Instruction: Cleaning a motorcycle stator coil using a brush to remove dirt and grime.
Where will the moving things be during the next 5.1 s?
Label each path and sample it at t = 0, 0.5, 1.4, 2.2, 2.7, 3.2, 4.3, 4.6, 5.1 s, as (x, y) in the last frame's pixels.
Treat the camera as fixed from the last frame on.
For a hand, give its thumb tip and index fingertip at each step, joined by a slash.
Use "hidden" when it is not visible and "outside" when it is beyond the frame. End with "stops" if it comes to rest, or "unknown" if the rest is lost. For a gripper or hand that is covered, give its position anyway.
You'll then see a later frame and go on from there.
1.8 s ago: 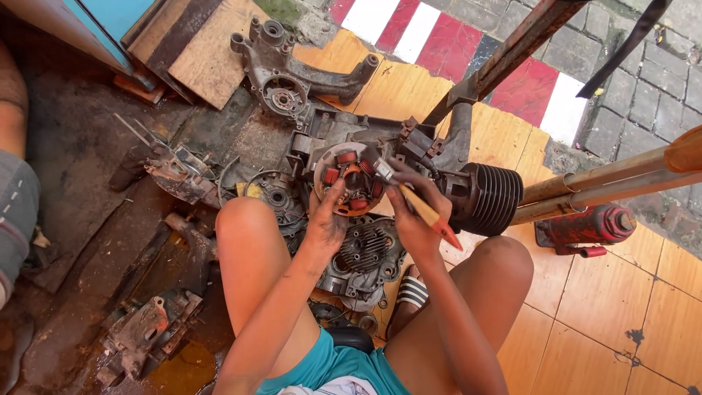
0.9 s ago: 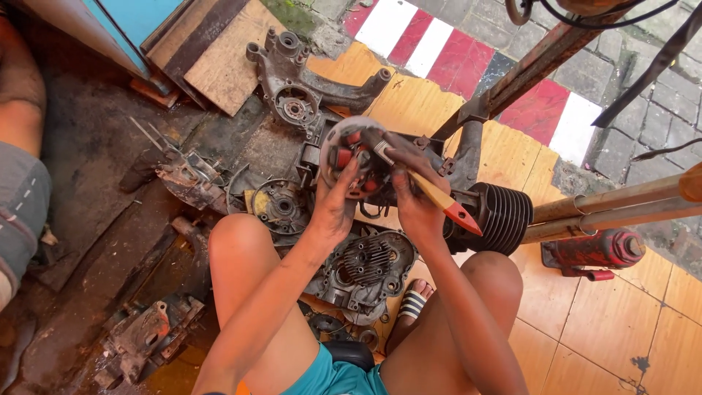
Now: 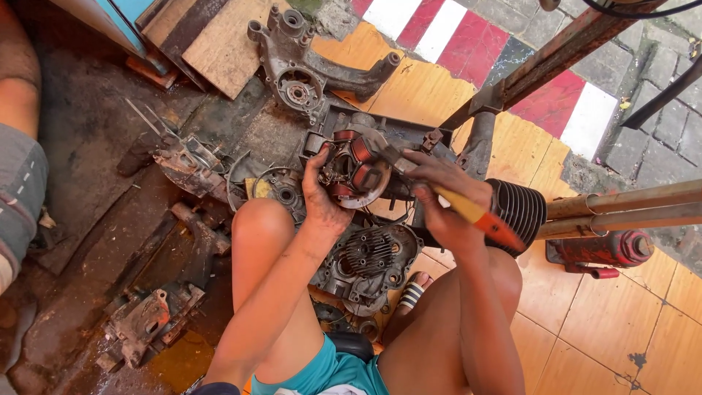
round stator plate with red coils: (354, 166) (352, 162) (351, 165) (355, 167) (351, 166) (348, 164) (355, 165) (368, 175) (372, 177)
paintbrush with yellow and red handle: (455, 201) (441, 211) (439, 216) (449, 213) (445, 211) (445, 212) (428, 221) (427, 212) (426, 214)
left hand: (321, 148)/(342, 145) (323, 151)/(345, 147) (319, 152)/(338, 148) (328, 157)/(341, 153) (322, 154)/(337, 148) (318, 155)/(335, 149) (333, 158)/(347, 151) (327, 155)/(345, 145) (320, 185)/(336, 154)
right hand: (405, 190)/(402, 186) (393, 201)/(389, 194) (386, 202)/(379, 196) (403, 197)/(396, 191) (401, 199)/(393, 189) (396, 214)/(387, 197) (386, 211)/(379, 196) (381, 208)/(377, 193) (378, 208)/(372, 203)

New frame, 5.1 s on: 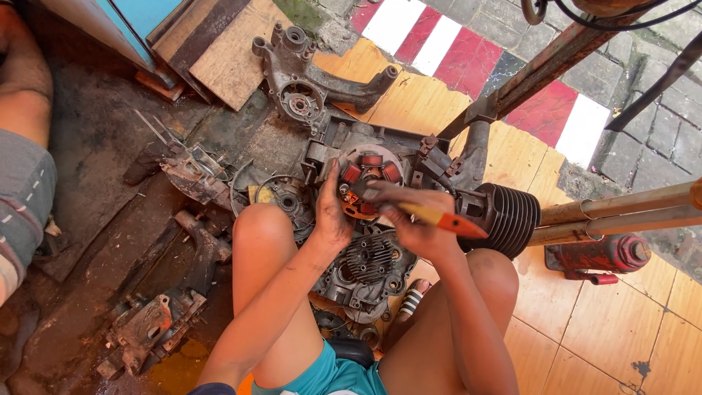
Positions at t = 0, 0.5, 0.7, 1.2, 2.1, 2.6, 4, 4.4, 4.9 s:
round stator plate with red coils: (370, 181) (372, 180) (375, 182) (360, 172) (338, 153) (338, 158) (339, 163) (350, 176) (364, 196)
paintbrush with yellow and red handle: (421, 211) (408, 225) (405, 226) (414, 222) (369, 236) (417, 204) (435, 210) (447, 209) (467, 197)
left hand: (320, 188)/(335, 160) (328, 199)/(342, 164) (327, 168)/(348, 165) (314, 169)/(329, 165) (303, 160)/(314, 158) (294, 160)/(322, 149) (291, 155)/(321, 150) (305, 155)/(327, 155) (343, 158)/(353, 166)
right hand: (376, 206)/(370, 201) (363, 222)/(355, 213) (362, 224)/(357, 213) (369, 214)/(365, 209) (340, 214)/(341, 203) (384, 185)/(381, 183) (385, 199)/(383, 198) (401, 191)/(399, 191) (416, 187)/(413, 187)

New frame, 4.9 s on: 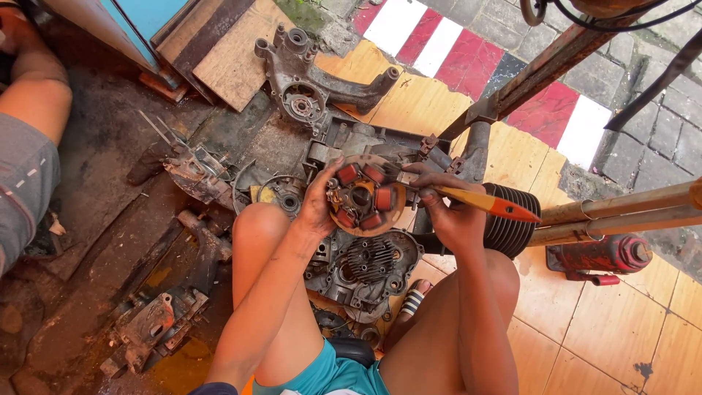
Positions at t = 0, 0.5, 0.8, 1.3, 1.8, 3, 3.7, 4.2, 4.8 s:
round stator plate with red coils: (365, 195) (358, 197) (355, 173) (345, 153) (353, 155) (378, 182) (369, 205) (370, 193) (378, 190)
paintbrush with yellow and red handle: (467, 196) (462, 195) (456, 190) (406, 216) (385, 224) (414, 160) (400, 182) (512, 205) (463, 227)
left hand: (345, 157)/(355, 166) (345, 153)/(350, 162) (314, 143)/(333, 150) (305, 155)/(331, 141) (313, 173)/(338, 162) (333, 182)/(350, 177) (355, 241)/(382, 181) (369, 230)/(370, 147) (384, 244)/(368, 146)
right hand: (417, 186)/(414, 187) (407, 189)/(406, 191) (409, 186)/(405, 189) (375, 192)/(371, 193) (353, 205)/(352, 206) (383, 195)/(410, 188) (370, 224)/(381, 191) (468, 192)/(454, 182) (398, 223)/(401, 222)

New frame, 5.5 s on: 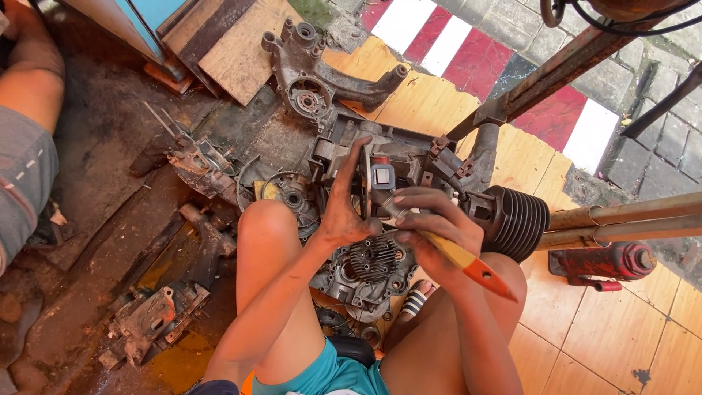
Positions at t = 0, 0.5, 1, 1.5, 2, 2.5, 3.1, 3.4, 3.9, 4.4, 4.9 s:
round stator plate with red coils: (377, 181) (373, 180) (363, 179) (364, 177) (356, 173) (349, 176) (356, 175) (355, 173) (358, 173) (364, 173) (367, 181)
paintbrush with yellow and red handle: (450, 250) (452, 249) (455, 238) (455, 237) (447, 230) (441, 235) (432, 258) (447, 240) (448, 243) (448, 234) (440, 239)
left hand: (380, 239)/(365, 137) (395, 241)/(348, 132) (396, 236)/(341, 137) (400, 233)/(341, 140) (369, 223)/(334, 133) (371, 202)/(357, 165) (354, 193)/(368, 167) (330, 189)/(364, 166) (308, 180)/(348, 150) (307, 170)/(363, 145) (311, 174)/(379, 147)
right hand: (397, 231)/(398, 223) (402, 226)/(405, 219) (401, 221)/(405, 218) (397, 221)/(400, 220) (403, 220)/(399, 219) (400, 216)/(395, 216) (386, 234)/(383, 230) (396, 223)/(394, 222) (394, 221)/(392, 220) (400, 220)/(392, 214) (391, 216)/(390, 217)

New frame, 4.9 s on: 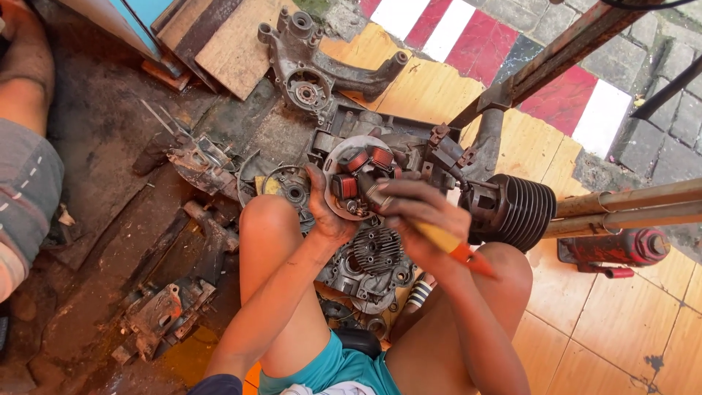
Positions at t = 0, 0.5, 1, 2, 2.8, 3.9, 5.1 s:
paintbrush with yellow and red handle: (434, 235) (457, 208) (457, 212) (445, 224) (441, 227) (448, 214) (443, 219)
left hand: (303, 172)/(373, 141) (318, 180)/(384, 150) (318, 190)/(387, 157) (302, 161)/(361, 139) (325, 168)/(356, 153) (330, 173)/(347, 159) (341, 158)/(355, 154)
right hand: (384, 213)/(383, 213) (403, 214)/(405, 208) (397, 213)/(406, 210) (389, 213)/(398, 210) (391, 212)/(395, 210) (392, 202)/(397, 203) (397, 204)/(396, 203)

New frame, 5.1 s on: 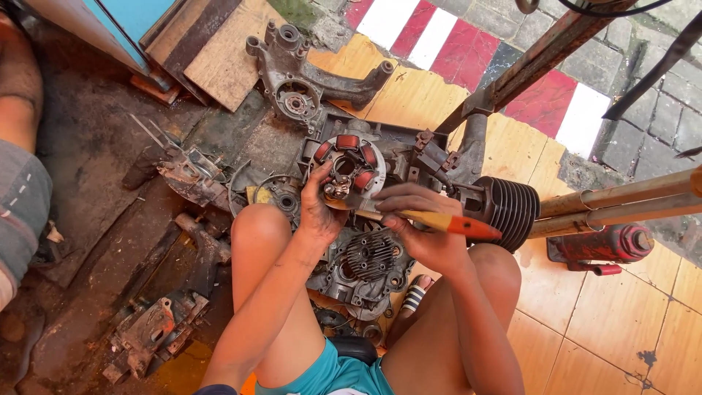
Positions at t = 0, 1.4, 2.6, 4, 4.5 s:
paintbrush with yellow and red handle: (428, 219) (438, 215) (431, 216) (424, 225) (408, 237)
left hand: (329, 163)/(343, 159) (309, 159)/(332, 158) (312, 156)/(335, 149) stops
right hand: (383, 207)/(382, 205) (392, 197)/(390, 201) (390, 204)/(386, 205) (389, 199)/(383, 199) (369, 217)/(365, 219)

